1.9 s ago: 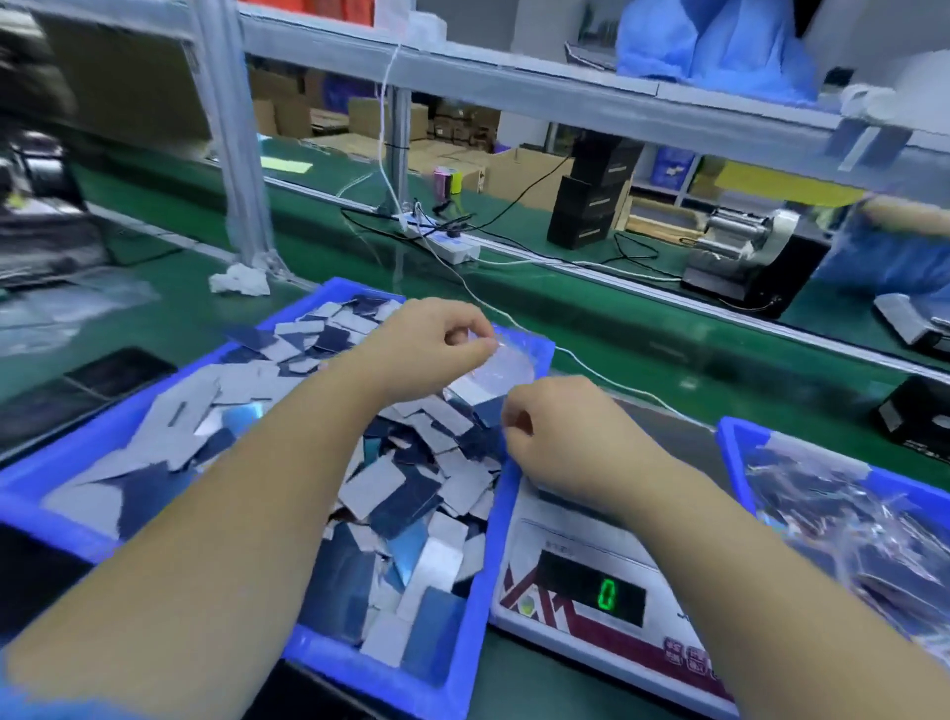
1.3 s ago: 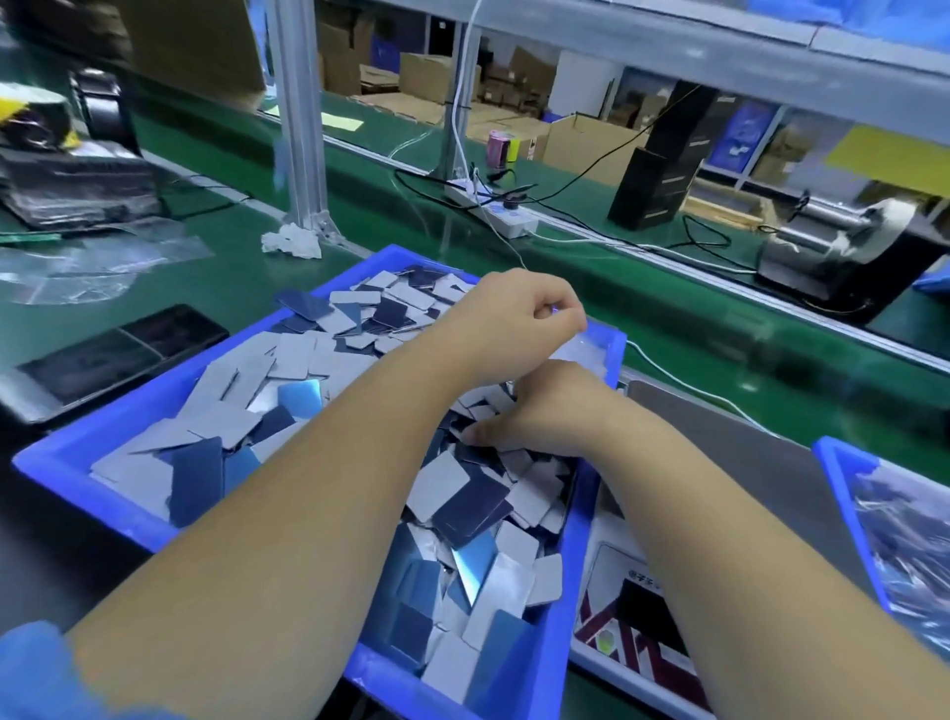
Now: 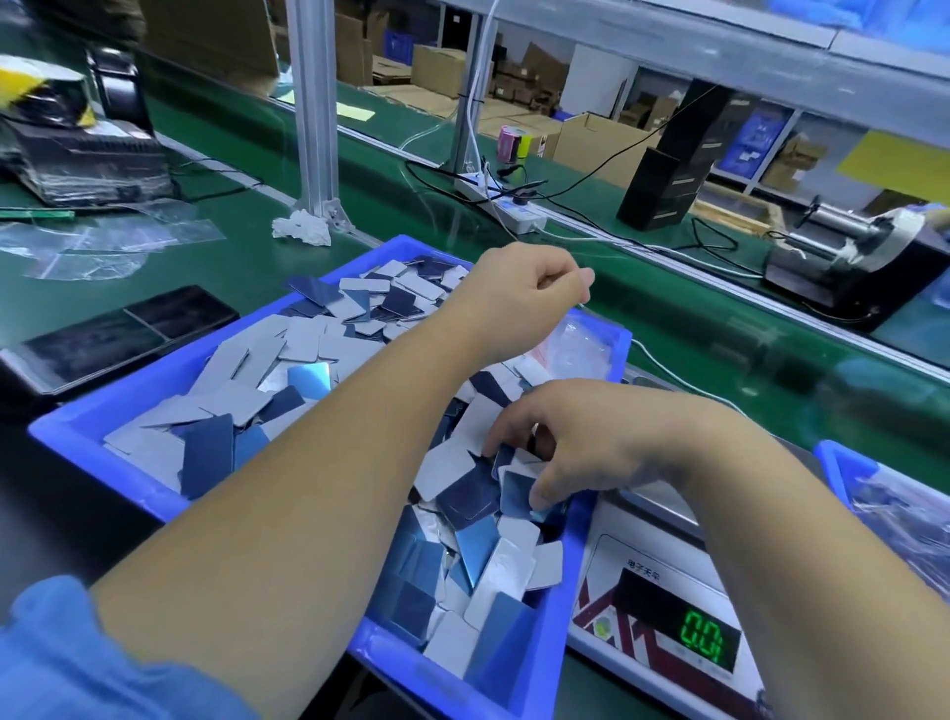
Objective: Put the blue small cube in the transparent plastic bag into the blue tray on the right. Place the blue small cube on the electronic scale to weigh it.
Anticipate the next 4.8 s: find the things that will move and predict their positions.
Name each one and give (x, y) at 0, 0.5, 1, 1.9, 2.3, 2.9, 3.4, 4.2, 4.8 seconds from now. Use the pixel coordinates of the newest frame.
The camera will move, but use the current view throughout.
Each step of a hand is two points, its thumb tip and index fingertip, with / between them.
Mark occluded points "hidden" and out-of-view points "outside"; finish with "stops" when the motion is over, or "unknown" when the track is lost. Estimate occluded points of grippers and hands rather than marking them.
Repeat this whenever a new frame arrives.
stack of small blue and white plates: (537, 450) (525, 475) (542, 455) (795, 493) (821, 515) stops
small pair of white and blue plates: hidden (376, 391) (376, 391) (376, 391) (376, 391) (532, 476) (527, 467) (693, 447) (712, 447)
left hand: (583, 268)/(579, 304) (583, 272)/(578, 309) (583, 276)/(580, 312) (621, 344)/(614, 373) (606, 373)/(605, 395) (550, 498)/(553, 450) (554, 467)/(553, 445) (734, 420)/(724, 411) (717, 380)/(723, 382)
right hand: (529, 493)/(479, 452) (531, 506)/(499, 459) (538, 475)/(520, 452) (710, 460)/(775, 476) (735, 429)/(753, 411) (745, 427)/(748, 419) (749, 428)/(754, 429) (810, 395)/(792, 409) (821, 421)/(804, 432)

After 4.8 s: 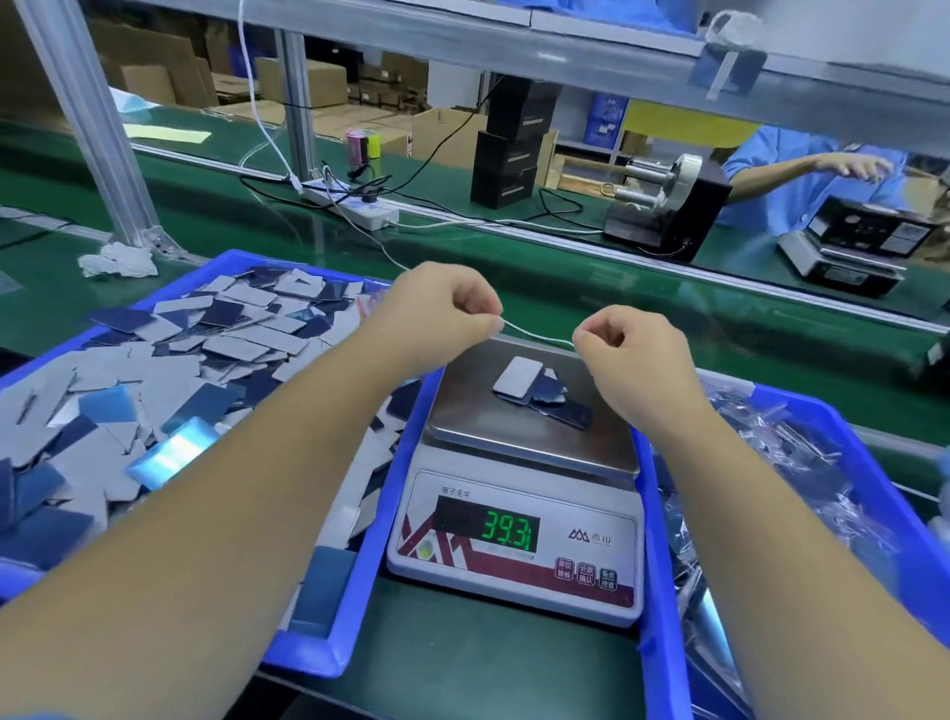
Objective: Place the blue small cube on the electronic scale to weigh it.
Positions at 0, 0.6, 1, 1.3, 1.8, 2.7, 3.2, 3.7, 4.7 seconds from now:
stack of small blue and white plates: (552, 396) (552, 396) (552, 396) (553, 382) (560, 373) (547, 350) (543, 344) (538, 343) (538, 373)
small pair of white and blue plates: (518, 377) (518, 377) (518, 377) (524, 379) (528, 377) (520, 364) (516, 356) (513, 359) (523, 380)
left hand: (497, 318)/(501, 319) (385, 392)/(387, 398) (461, 351)/(483, 361) (517, 393)/(560, 358) (523, 406)/(518, 365) (514, 366)/(555, 337) (507, 336)/(526, 327) (494, 343)/(493, 343) (498, 367)/(509, 343)
right hand: (586, 333)/(576, 346) (532, 355)/(567, 364) (520, 377)/(583, 386) (523, 403)/(574, 400) (522, 408)/(562, 399) (525, 382)/(547, 379) (525, 378)/(539, 376) (532, 379)/(555, 381) (539, 399)/(552, 382)

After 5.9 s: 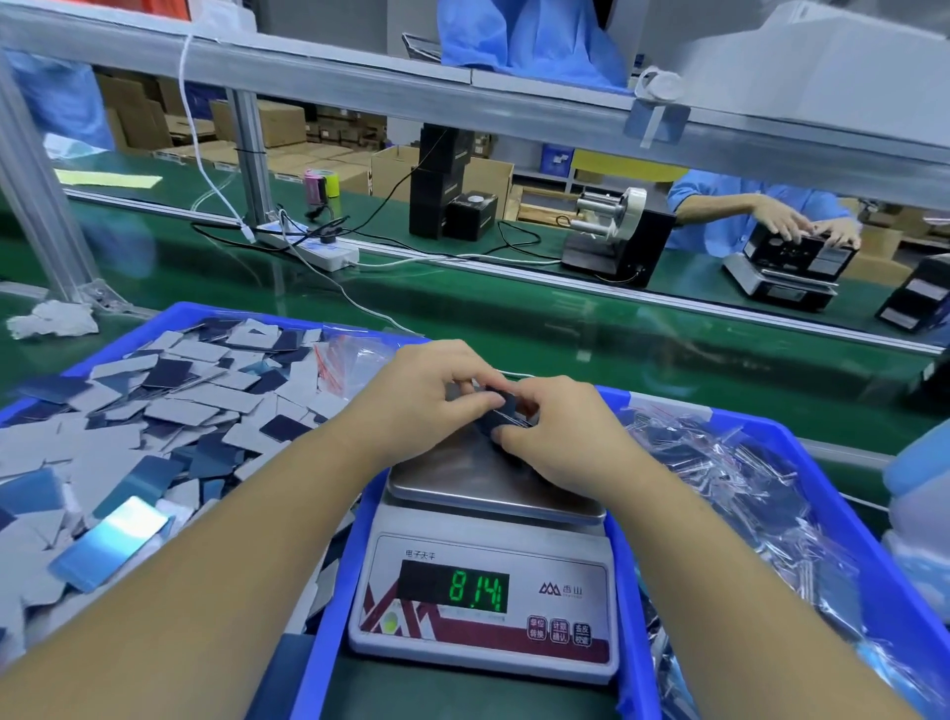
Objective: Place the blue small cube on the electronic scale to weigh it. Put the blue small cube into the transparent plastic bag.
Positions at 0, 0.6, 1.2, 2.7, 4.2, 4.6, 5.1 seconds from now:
stack of small blue and white plates: (505, 414) (502, 412) (506, 409) (504, 407) (505, 370) (510, 366) (499, 375)
small transparent plastic bag: hidden hidden hidden hidden (477, 328) (468, 338) (445, 347)
left hand: (493, 395)/(510, 389) (470, 405)/(493, 350) (478, 406)/(518, 352) (372, 336)/(399, 337) (468, 343)/(436, 327) (480, 387)/(467, 392) (460, 401)/(464, 408)
right hand: (497, 426)/(500, 431) (508, 419)/(495, 417) (497, 417)/(483, 410) (498, 413)/(490, 394) (496, 373)/(496, 367) (501, 372)/(504, 359) (495, 381)/(492, 365)

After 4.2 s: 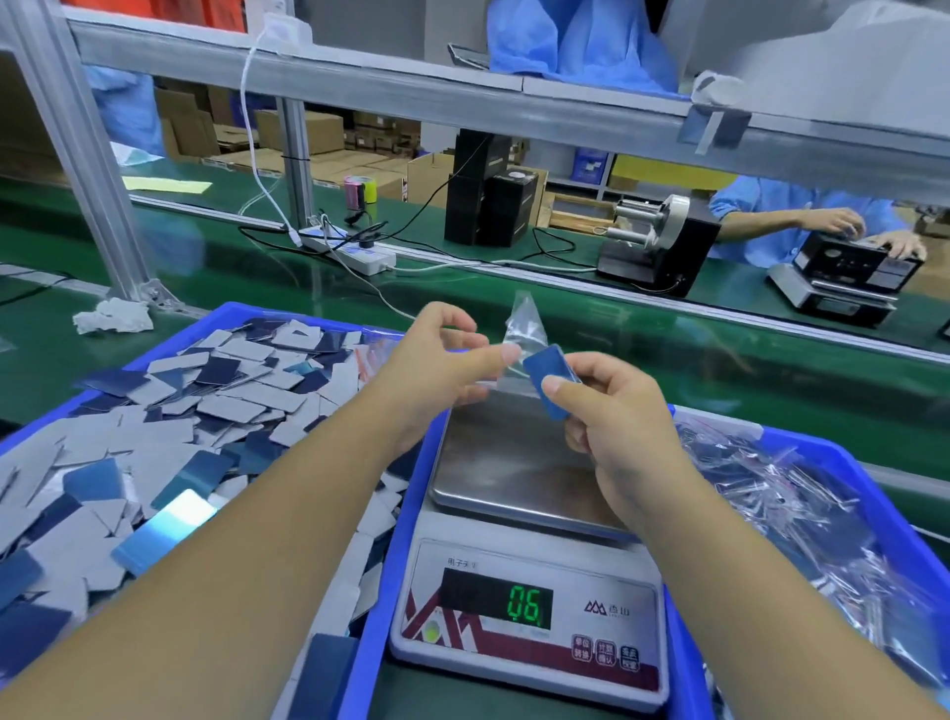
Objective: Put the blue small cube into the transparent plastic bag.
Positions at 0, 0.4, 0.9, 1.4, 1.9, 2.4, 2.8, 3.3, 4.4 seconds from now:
stack of small blue and white plates: (552, 379) (558, 375) (548, 384) (573, 376) (554, 384) (546, 387) (548, 389) (530, 360) (514, 416)
small transparent plastic bag: (522, 336) (514, 345) (490, 353) (474, 337) (473, 327) (479, 321) (490, 333) (479, 314) (517, 401)
left hand: (513, 350)/(481, 333) (525, 395)/(512, 401) (503, 408)/(509, 416) (497, 381)/(490, 381) (499, 349)/(468, 369) (529, 346)/(516, 364) (544, 369)/(545, 369) (521, 346)/(491, 351) (536, 390)/(520, 379)
right hand: (542, 381)/(543, 375) (548, 381)/(553, 368) (543, 390)/(541, 374) (565, 381)/(567, 368) (550, 394)/(551, 381) (537, 393)/(534, 382) (533, 395)/(549, 369) (547, 384)/(562, 369) (555, 376)/(557, 381)

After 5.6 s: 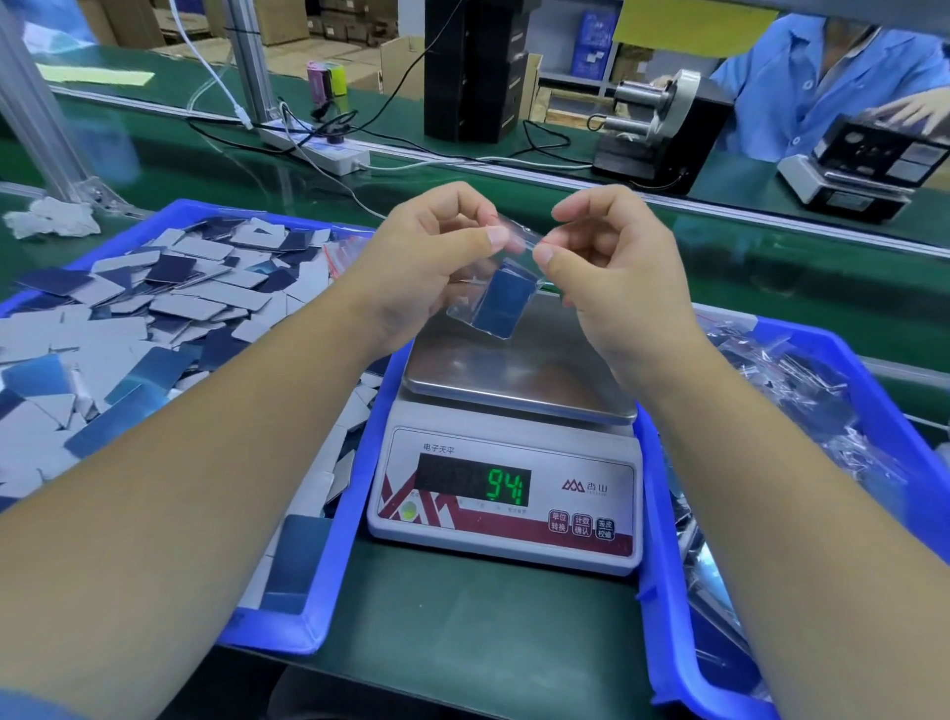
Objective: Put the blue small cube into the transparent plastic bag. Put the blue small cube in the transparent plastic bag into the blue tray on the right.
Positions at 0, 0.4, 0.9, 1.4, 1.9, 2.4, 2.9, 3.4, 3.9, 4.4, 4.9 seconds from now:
stack of small blue and white plates: (505, 301) (509, 303) (511, 306) (525, 310) (520, 331) (520, 331) (518, 334) (522, 320) (607, 290) hidden hidden
small transparent plastic bag: (497, 285) (502, 291) (504, 292) (517, 296) (512, 324) (512, 324) (511, 324) (510, 313) (599, 290) hidden hidden
left hand: (503, 237)/(490, 236) (514, 244)/(512, 243) (515, 245)/(517, 250) (514, 250)/(494, 251) (476, 243)/(479, 265) (487, 252)/(491, 271) (491, 261)/(499, 281) (503, 267)/(505, 289) (554, 289)/(566, 299) (547, 291)/(555, 306) (412, 250)/(409, 270)
right hand: (537, 250)/(555, 218) (528, 251)/(543, 228) (533, 251)/(556, 229) (555, 247)/(579, 232) (556, 284)/(545, 276) (541, 296)/(533, 293) (500, 292)/(553, 286) (496, 324)/(525, 320) (606, 299)/(619, 295) (704, 334)/(734, 355) (447, 323)/(475, 333)

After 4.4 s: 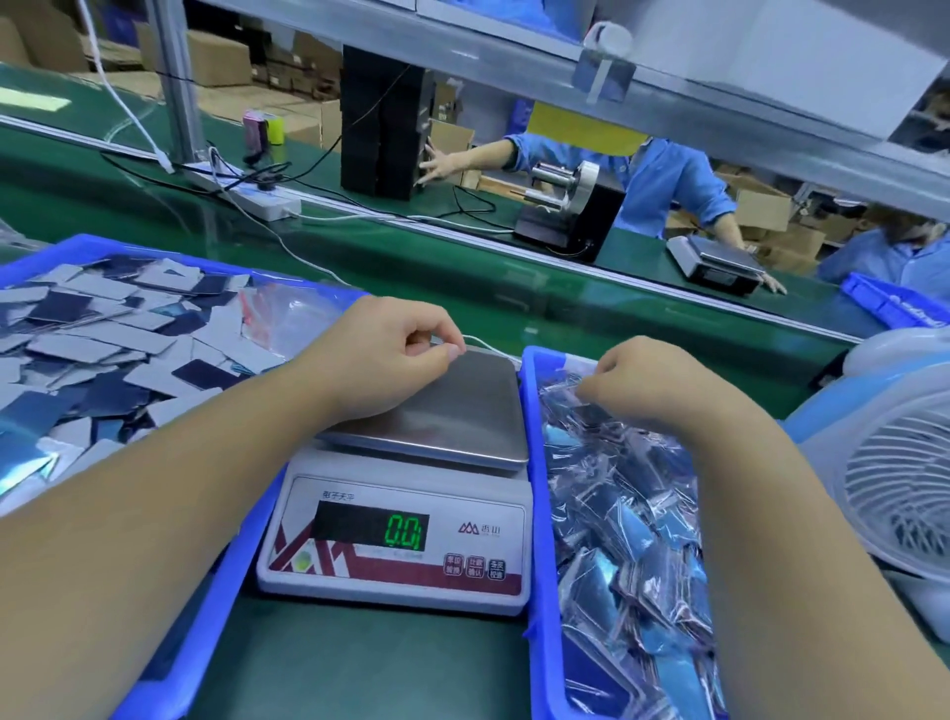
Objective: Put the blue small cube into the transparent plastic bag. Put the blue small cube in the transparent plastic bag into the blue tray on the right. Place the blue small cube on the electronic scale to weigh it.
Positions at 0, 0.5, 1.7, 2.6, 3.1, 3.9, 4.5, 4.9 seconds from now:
handful of small white and blue plates: hidden hidden (186, 415) (154, 377) (251, 298) (415, 372) (416, 387) (416, 387)
left hand: (450, 346)/(456, 360) (323, 304)/(319, 322) (179, 247)/(191, 261) (186, 246)/(199, 258) (216, 253)/(232, 262) (249, 415)/(253, 381) (237, 423)/(230, 386) (238, 442)/(215, 396)
right hand: (587, 387)/(611, 405) (356, 372)/(383, 382) (146, 436)/(213, 394) (128, 413)/(146, 368) (252, 324)/(258, 290) (401, 378)/(428, 371) (418, 352)/(430, 355) (413, 349)/(421, 353)

